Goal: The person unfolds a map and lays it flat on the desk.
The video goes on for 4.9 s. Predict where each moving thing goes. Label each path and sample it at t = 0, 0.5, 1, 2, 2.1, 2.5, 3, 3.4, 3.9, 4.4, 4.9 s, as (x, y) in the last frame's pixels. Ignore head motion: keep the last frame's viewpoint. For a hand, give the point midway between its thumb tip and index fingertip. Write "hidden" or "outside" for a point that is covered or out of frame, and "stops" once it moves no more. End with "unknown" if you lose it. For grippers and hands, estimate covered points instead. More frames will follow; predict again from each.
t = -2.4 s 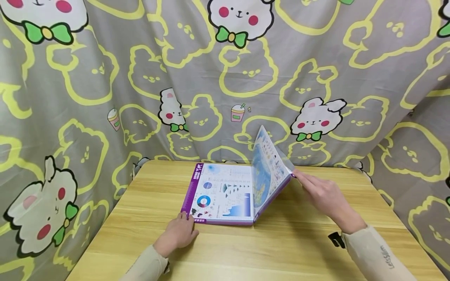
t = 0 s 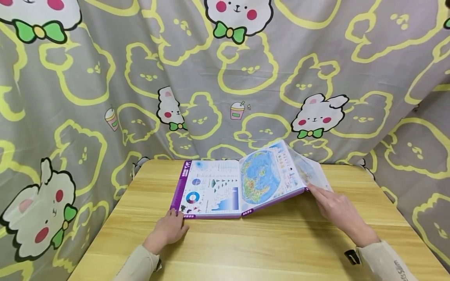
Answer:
purple-edged folding world map: (263, 181) (264, 181) (265, 182) (266, 187) (267, 187) (267, 188) stops
right hand: (314, 194) (316, 197) (318, 200) (320, 210) (320, 212) (321, 213) (318, 216) (317, 220) stops

